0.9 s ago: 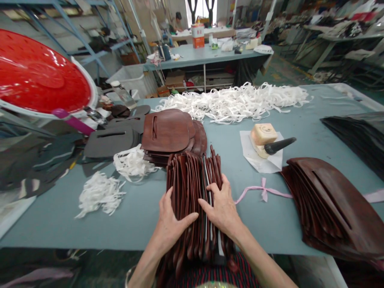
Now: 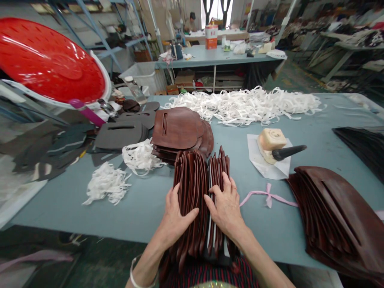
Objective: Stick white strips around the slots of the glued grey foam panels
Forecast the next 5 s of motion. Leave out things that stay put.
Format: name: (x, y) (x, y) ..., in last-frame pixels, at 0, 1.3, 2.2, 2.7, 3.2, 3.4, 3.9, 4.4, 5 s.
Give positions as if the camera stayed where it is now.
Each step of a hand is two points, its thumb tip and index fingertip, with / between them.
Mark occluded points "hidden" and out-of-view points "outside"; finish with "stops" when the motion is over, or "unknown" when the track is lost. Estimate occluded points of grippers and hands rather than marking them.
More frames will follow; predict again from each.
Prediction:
stack of brown leather panels: (201, 204) (203, 205) (205, 206) (202, 206) (200, 206) (201, 207) (197, 206) (195, 207) (192, 206)
left hand: (193, 207)/(179, 185) (195, 206)/(180, 186) (191, 206)/(180, 187) (192, 206)/(180, 187) (186, 204)/(177, 187) (186, 204)/(177, 187) (182, 202)/(177, 187) (178, 202)/(175, 187) (181, 206)/(173, 187)
right hand: (208, 196)/(211, 192) (202, 196)/(209, 194) (209, 193)/(213, 191) (206, 202)/(206, 179) (193, 196)/(203, 192) (198, 198)/(205, 192) (192, 192)/(200, 190) (200, 193)/(200, 175) (193, 197)/(196, 177)

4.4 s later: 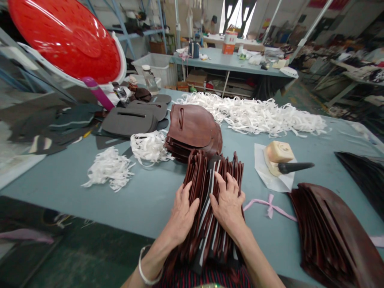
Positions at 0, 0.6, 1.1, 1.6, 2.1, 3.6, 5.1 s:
stack of brown leather panels: (210, 206) (207, 205) (207, 205) (206, 206) (202, 206) (199, 206) (196, 209)
left hand: (195, 199)/(191, 184) (197, 203)/(189, 183) (193, 205)/(189, 183) (187, 202)/(187, 183) (186, 198)/(187, 184) (179, 200)/(181, 183) (174, 196)/(175, 182)
right hand: (215, 194)/(217, 176) (207, 196)/(212, 177) (200, 190)/(207, 187) (203, 195)/(211, 178) (195, 188)/(200, 185) (190, 193)/(196, 174) (179, 191)/(189, 190)

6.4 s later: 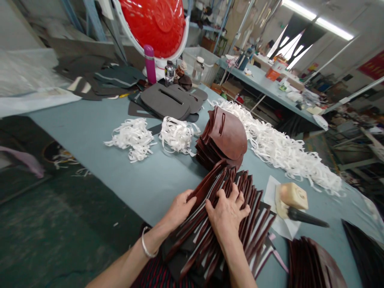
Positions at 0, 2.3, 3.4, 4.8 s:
stack of brown leather panels: (221, 222) (220, 212) (260, 248) (252, 238)
left hand: (199, 198)/(202, 195) (213, 194)/(210, 201) (243, 216)/(241, 221) (220, 237)/(209, 229)
right hand: (211, 200)/(218, 196) (249, 223)/(239, 210) (270, 242)/(279, 237) (271, 207)/(262, 203)

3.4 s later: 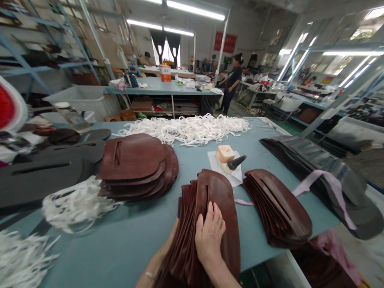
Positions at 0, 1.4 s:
left hand: (179, 219)/(187, 219) (172, 259)/(171, 257)
right hand: (203, 217)/(210, 204) (206, 181)/(204, 182)

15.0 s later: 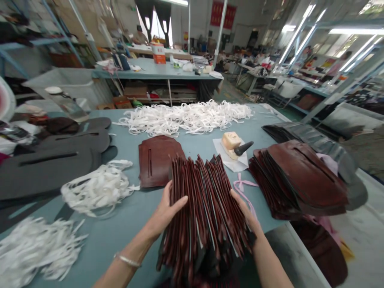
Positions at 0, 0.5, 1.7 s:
stack of brown leather panels: (203, 214) (184, 216) (184, 217)
left hand: (180, 195)/(173, 183) (174, 200)/(151, 185) (162, 205)/(175, 201)
right hand: (229, 196)/(225, 188) (199, 195)/(201, 177) (214, 200)/(198, 200)

